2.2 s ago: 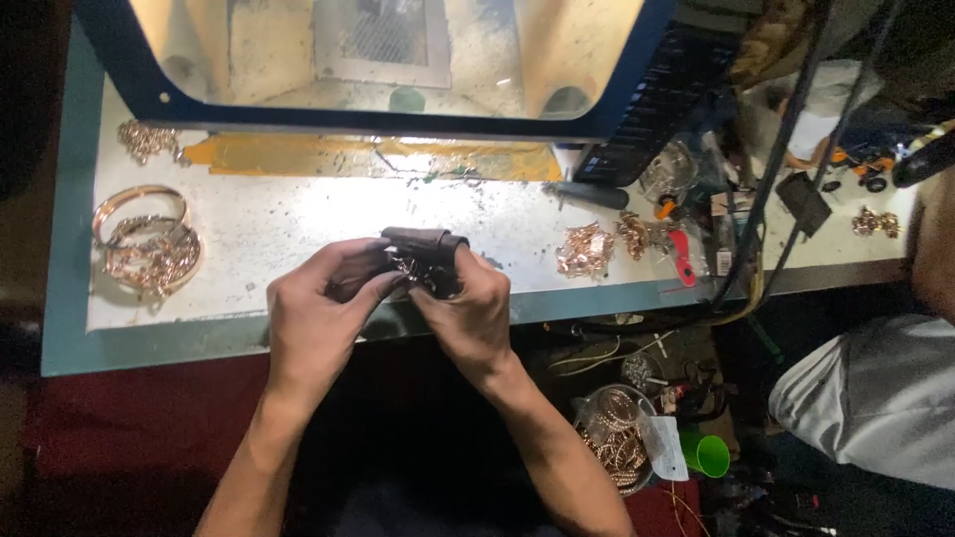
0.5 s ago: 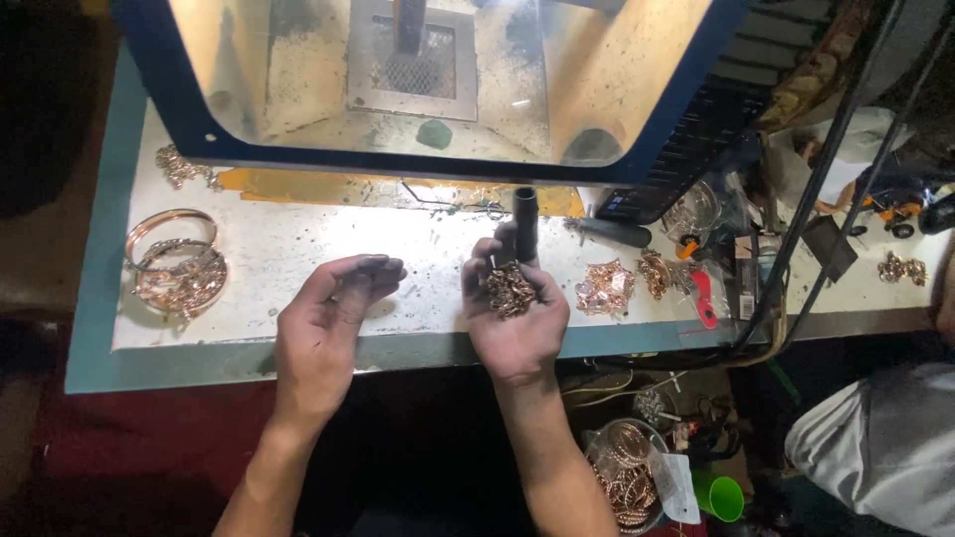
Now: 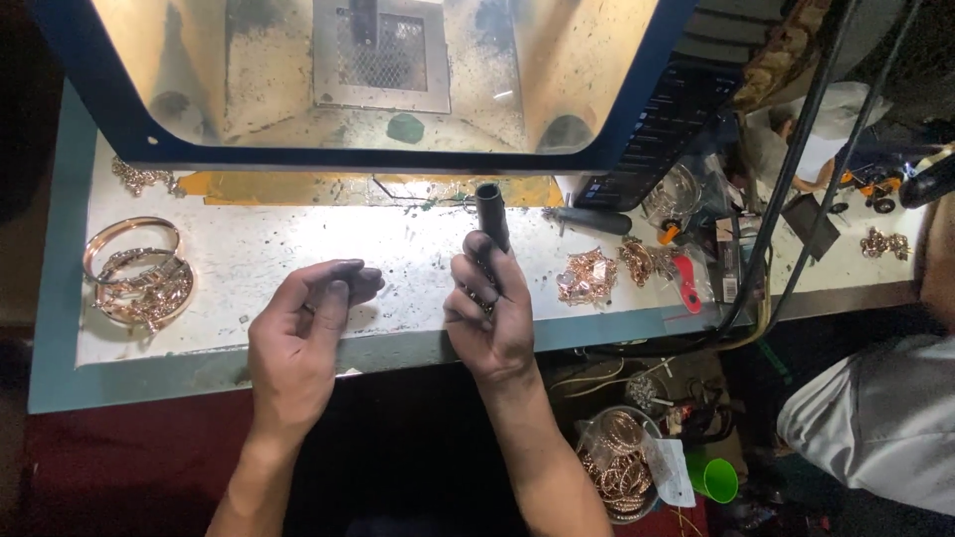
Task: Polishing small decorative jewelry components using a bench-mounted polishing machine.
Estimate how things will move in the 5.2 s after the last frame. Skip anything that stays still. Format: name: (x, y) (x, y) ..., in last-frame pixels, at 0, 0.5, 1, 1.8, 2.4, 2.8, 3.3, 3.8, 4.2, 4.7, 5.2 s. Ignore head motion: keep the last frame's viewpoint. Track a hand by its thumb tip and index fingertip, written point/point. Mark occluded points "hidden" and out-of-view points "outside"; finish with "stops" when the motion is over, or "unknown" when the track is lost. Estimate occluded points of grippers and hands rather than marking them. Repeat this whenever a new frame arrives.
handful of small gold jewelry pieces: (483, 282) (477, 281) (471, 280) (466, 282) (470, 281) hidden hidden hidden hidden (569, 262) (576, 264)
bunch of rose-gold jewelry with flat plates: (588, 277) (588, 277) (588, 277) (588, 277) (588, 277) (588, 277) (588, 277) hidden hidden hidden (392, 269)
left hand: (341, 293)/(361, 267) (352, 287)/(373, 265) (351, 283)/(374, 267) (352, 290)/(372, 273) (385, 301)/(399, 279) (391, 304)/(403, 286) (563, 333)/(612, 314) (539, 303)/(552, 289) (430, 288)/(458, 280) (418, 280)/(432, 275) (400, 227)/(410, 216)
right hand: (488, 250)/(489, 211) (503, 237)/(481, 204) (513, 234)/(475, 197) (526, 242)/(477, 204) (523, 233)/(474, 193) (510, 241)/(488, 231) (714, 270)/(713, 276) (635, 245)/(666, 254) (563, 267)/(591, 274) (584, 237)/(581, 225) (445, 271)/(460, 245)

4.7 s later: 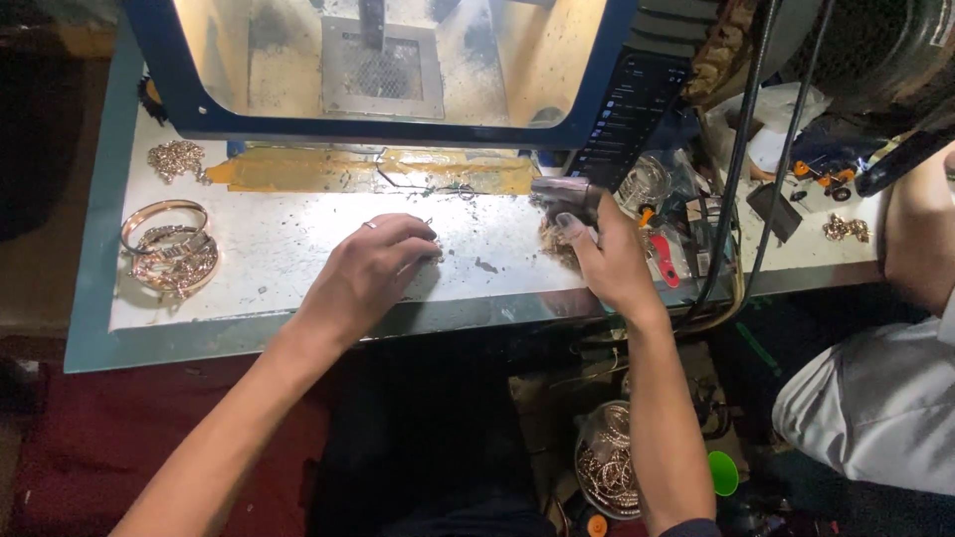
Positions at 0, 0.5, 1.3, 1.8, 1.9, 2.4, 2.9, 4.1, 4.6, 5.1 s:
bunch of rose-gold jewelry with flat plates: hidden (396, 246) (377, 235) stops
small shiny ring: hidden hidden (407, 207) (403, 200) (407, 203) (450, 206) (441, 211) (425, 291) (404, 308) (381, 305)
left hand: (421, 261)/(434, 255) (406, 205)/(414, 198) (405, 208)/(411, 192) (392, 198)/(404, 187) (396, 199)/(409, 189) (402, 206)/(414, 198) (409, 212)/(413, 204) (401, 340)/(395, 294) (395, 361)/(369, 297) (359, 345)/(321, 248)
right hand: (568, 214)/(566, 206) (447, 236)/(460, 216) (489, 216)/(513, 186) (466, 204)/(492, 168) (449, 213)/(468, 167) (460, 211)/(485, 165) (445, 224)/(473, 169) (429, 296)/(446, 233) (398, 318)/(410, 252) (390, 327)/(413, 238)

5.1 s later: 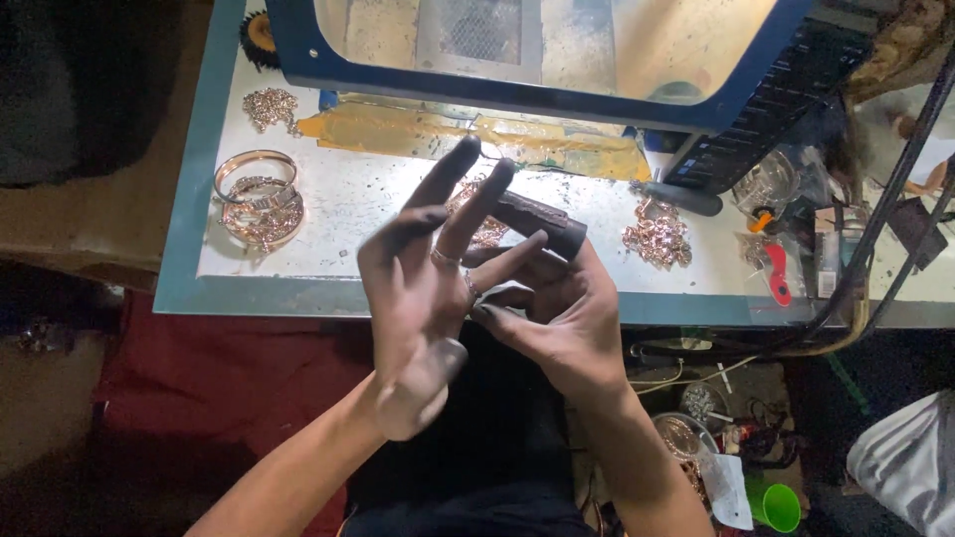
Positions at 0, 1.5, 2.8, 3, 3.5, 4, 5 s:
small shiny ring: (470, 286) (486, 276) (455, 304) (442, 273) (423, 256) (427, 184) (433, 69)
left hand: (469, 339)/(438, 219) (420, 350)/(445, 216) (432, 348)/(461, 220) (484, 396)/(541, 288) (486, 369)/(533, 275) (503, 251)/(515, 165) (501, 106)/(509, 65)
right hand: (478, 312)/(512, 216) (495, 288)/(528, 209) (465, 301)/(484, 227) (495, 291)/(508, 211) (553, 239)/(585, 197) (536, 231)/(568, 201) (535, 182)/(552, 183)

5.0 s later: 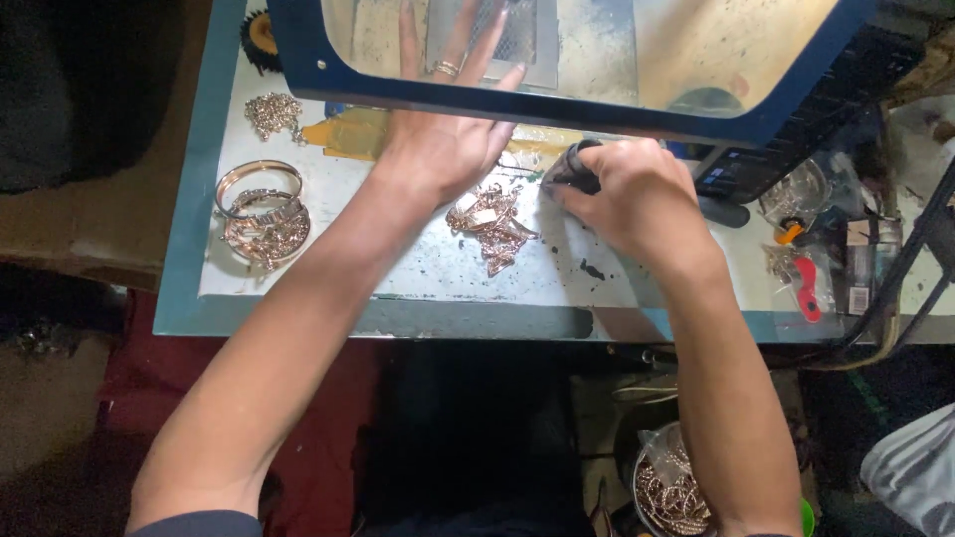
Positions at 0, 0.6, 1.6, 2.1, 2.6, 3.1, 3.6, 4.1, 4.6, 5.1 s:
small shiny ring: (446, 69) (448, 72) (480, 126) (485, 125) (490, 124) (495, 124) (490, 123) (495, 124) stops
left hand: (518, 109)/(526, 64) (531, 120)/(527, 65) (446, 73)/(495, 1) (442, 71)/(497, 2) (445, 53)/(509, 10) (400, 32)/(497, 8) (398, 28)/(500, 14) (391, 24)/(503, 16) (390, 24)/(499, 14) (406, 25)/(506, 14)
right hand: (554, 190)/(571, 190) (544, 138)/(554, 165) (482, 124)/(554, 26) (489, 121)/(553, 36) (491, 124)/(547, 38) (492, 124)/(536, 38) (484, 129)/(527, 71) (489, 127)/(538, 67) (494, 119)/(526, 45) (506, 135)/(533, 52)

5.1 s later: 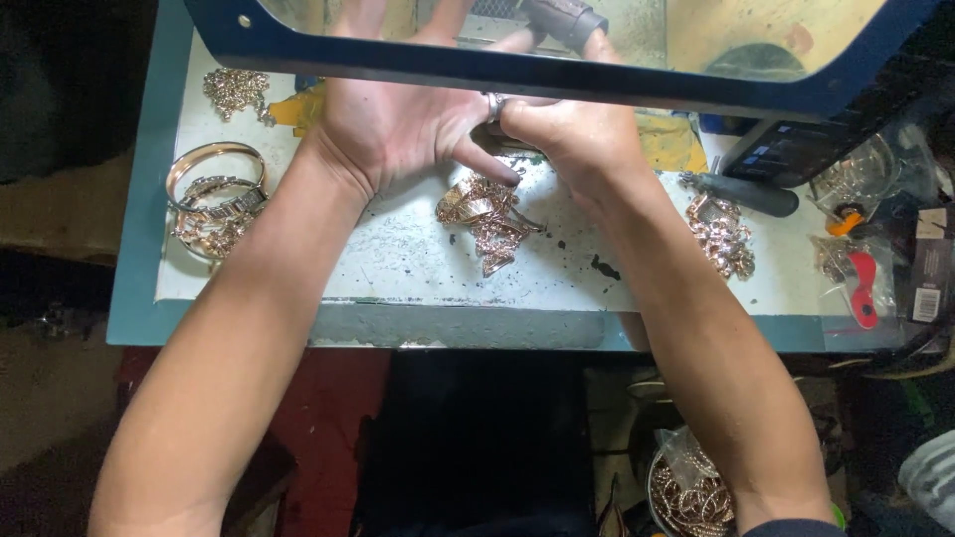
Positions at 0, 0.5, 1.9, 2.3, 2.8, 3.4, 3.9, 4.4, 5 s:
small shiny ring: (495, 107) (534, 107) (532, 158) stops
left hand: outside outside outside outside (464, 71)/(470, 25) (490, 64)/(487, 28) (493, 69)/(485, 36) (498, 72)/(487, 46) (507, 76)/(492, 58)
right hand: (504, 117)/(536, 12) (529, 109)/(558, 11) (492, 81)/(542, 14) (501, 76)/outside (601, 1)/(619, 7) (524, 106)/(559, 33) (556, 168)/(532, 145) (553, 160)/(549, 122) (584, 143)/(584, 116)

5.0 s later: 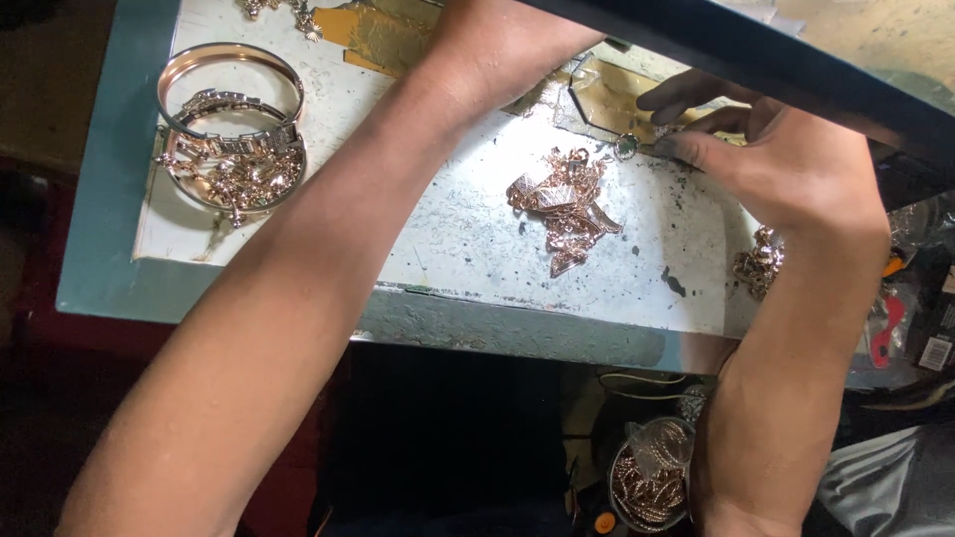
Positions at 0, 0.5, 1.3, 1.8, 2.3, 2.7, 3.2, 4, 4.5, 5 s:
small shiny ring: (625, 146) (628, 148) (648, 102) (642, 87) (646, 73) (646, 78) (649, 82) (621, 114) outside outside
left hand: (634, 41)/(609, 12) (638, 55)/(613, 37) (613, 86)/(591, 66) (610, 105)/(610, 92) (634, 85)/(598, 79) (629, 84)/(611, 65) (628, 85)/(613, 70) (616, 38)/(607, 21) outside outside
right hand: (673, 137)/(676, 105) (657, 161)/(676, 125) (638, 100)/outside (646, 92)/outside (617, 102)/outside (622, 96)/(683, 2) (625, 97)/(686, 22) (621, 103)/(676, 40) outside outside

